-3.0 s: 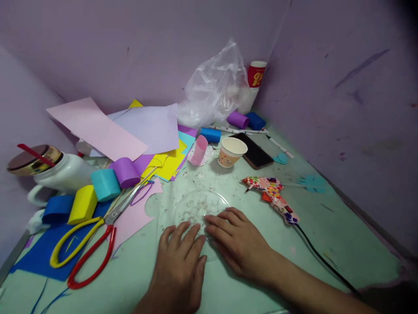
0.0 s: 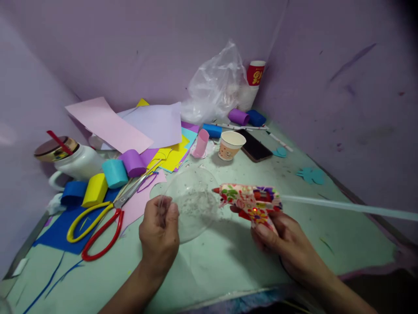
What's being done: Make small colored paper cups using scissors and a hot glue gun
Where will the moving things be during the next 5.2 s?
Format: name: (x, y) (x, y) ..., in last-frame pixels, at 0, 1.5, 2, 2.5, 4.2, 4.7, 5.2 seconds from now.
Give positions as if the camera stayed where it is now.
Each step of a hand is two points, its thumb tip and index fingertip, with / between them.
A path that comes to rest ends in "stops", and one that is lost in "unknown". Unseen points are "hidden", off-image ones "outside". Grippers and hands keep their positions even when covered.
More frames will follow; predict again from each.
clear round plastic lid: (189, 204) (197, 217) (213, 183) (213, 178) (217, 172) (235, 182) (228, 171)
floral patterned hot glue gun: (255, 202) (261, 177) (265, 177) stops
thin wooden skewer: (136, 187) (136, 187) (144, 171) (151, 156) hidden (181, 217) (166, 208)
left hand: (174, 205)/(169, 202) (178, 205)/(178, 203) (157, 175)/(155, 174) (163, 155)/(159, 148) unknown
right hand: (250, 223)/(255, 233) (265, 181)/(266, 188) (225, 182)/(226, 176) (232, 174)/(229, 172) (234, 187)/(229, 172) (235, 195)/(228, 179) (237, 184)/(236, 170)

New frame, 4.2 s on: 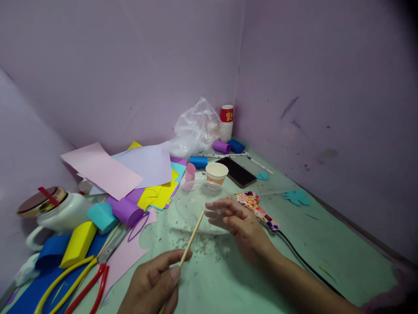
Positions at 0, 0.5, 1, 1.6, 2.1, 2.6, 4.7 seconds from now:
clear round plastic lid: (204, 208) (222, 216) (213, 206) (192, 250) (207, 225) (208, 227) hidden
thin wooden skewer: hidden (172, 265) (153, 256) (135, 247) (161, 256) (169, 258) (114, 241)
right hand: (222, 221)/(215, 207) (224, 230)/(214, 214) (223, 219)/(220, 204) (215, 222)/(188, 234) (215, 228)/(203, 208) (212, 239)/(200, 213) unknown

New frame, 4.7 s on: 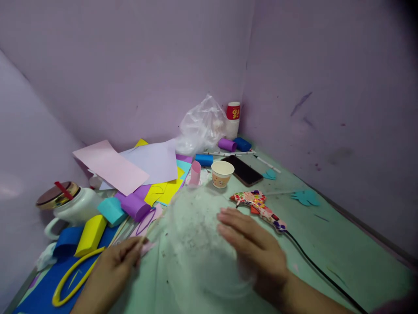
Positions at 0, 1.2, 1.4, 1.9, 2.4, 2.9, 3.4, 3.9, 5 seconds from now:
purple paper tube: (135, 207) (135, 207) (135, 207) (139, 202) (179, 224) (178, 233) (195, 235) (200, 224) (204, 221)
left hand: (149, 248)/(148, 253) (175, 258)/(184, 244) (176, 263)/(186, 265) (169, 264)/(180, 274) (170, 245)/(157, 220) (178, 255)/(165, 225) (176, 246)/(171, 218) unknown

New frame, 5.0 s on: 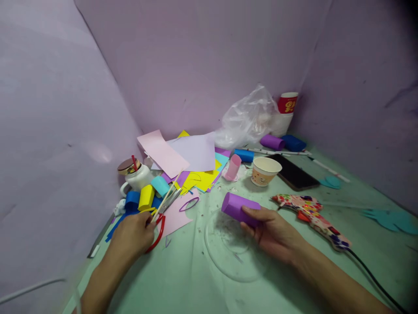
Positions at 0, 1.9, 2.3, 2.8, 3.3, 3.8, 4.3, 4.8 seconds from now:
purple paper tube: (241, 209) (248, 203) (242, 210) (245, 210) (246, 209) (249, 208) (246, 205) (226, 225)
scissors with red and yellow handles: (157, 215) (205, 215) (211, 217) (211, 219) (210, 220) (211, 221) (204, 218) (194, 206)
left hand: (157, 218)/(154, 229) (206, 228)/(209, 205) (206, 226)/(211, 206) (207, 226)/(213, 207) (205, 226)/(212, 208) (207, 229)/(213, 210) (208, 222)/(206, 207) (211, 219)/(204, 205)
right hand: (240, 209)/(237, 198) (249, 196)/(246, 193) (243, 203)/(242, 200) (246, 203)/(244, 203) (247, 202)/(242, 202) (248, 205)/(241, 199) (239, 212)/(233, 221) (223, 248)/(213, 227)

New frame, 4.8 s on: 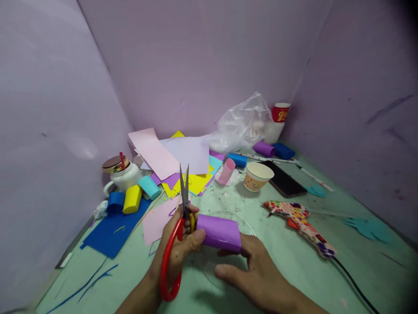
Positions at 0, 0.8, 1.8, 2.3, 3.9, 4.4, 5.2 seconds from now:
purple paper tube: (219, 233) (245, 213) (246, 219) (247, 219) (243, 220) (239, 218) (236, 217)
scissors with red and yellow handles: (185, 211) (190, 218) (206, 223) (205, 224) (205, 227) (181, 214) (181, 212)
left hand: (204, 227)/(197, 210) (200, 227)/(197, 203) (200, 232)/(205, 214) (197, 234)/(206, 214) (198, 238)/(206, 217) (200, 219)/(195, 212) (196, 218)/(189, 209)
right hand: (215, 259)/(205, 235) (246, 201)/(242, 204) (246, 206)/(239, 206) (248, 207)/(237, 205) (240, 220)/(224, 220) (233, 221)/(222, 224) (226, 233)/(222, 229)

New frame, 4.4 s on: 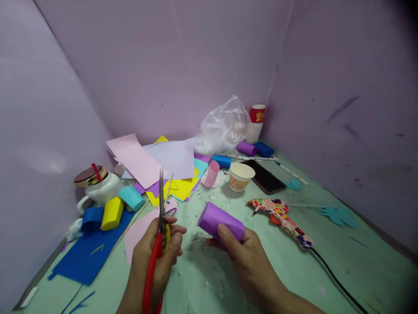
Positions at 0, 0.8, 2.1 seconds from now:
purple paper tube: (221, 223) (219, 223) (209, 234)
right hand: (215, 227)/(206, 232) (208, 241)/(204, 237) (205, 251)/(195, 249)

